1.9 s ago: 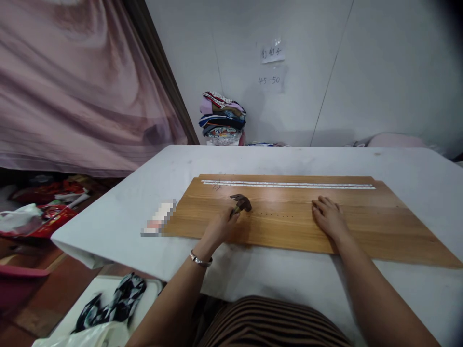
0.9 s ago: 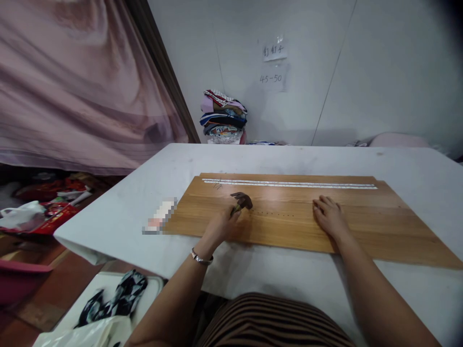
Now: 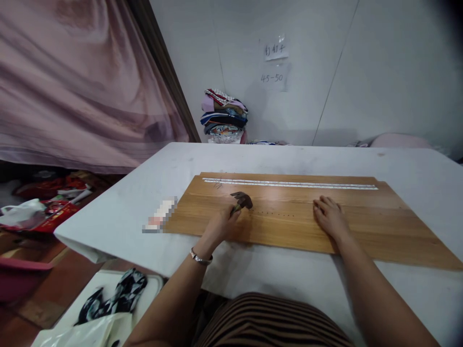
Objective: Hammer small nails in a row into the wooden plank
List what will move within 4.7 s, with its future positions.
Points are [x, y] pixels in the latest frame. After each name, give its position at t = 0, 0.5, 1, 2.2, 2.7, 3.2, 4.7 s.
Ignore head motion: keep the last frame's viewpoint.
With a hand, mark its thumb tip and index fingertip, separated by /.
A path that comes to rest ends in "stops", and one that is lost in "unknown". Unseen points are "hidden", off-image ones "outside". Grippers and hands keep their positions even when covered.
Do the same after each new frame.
claw hammer with black grip: [237, 208] [237, 208] [229, 227] [282, 255] [276, 255] stops
left hand: [238, 212]/[237, 217] [239, 212]/[238, 215] [227, 182]/[236, 195] [234, 203]/[231, 197] stops
right hand: [316, 206]/[312, 203] [316, 206]/[312, 203] [299, 206]/[292, 201] [258, 223]/[257, 209] [253, 227]/[253, 218] [252, 225]/[253, 214] [251, 226]/[254, 212]

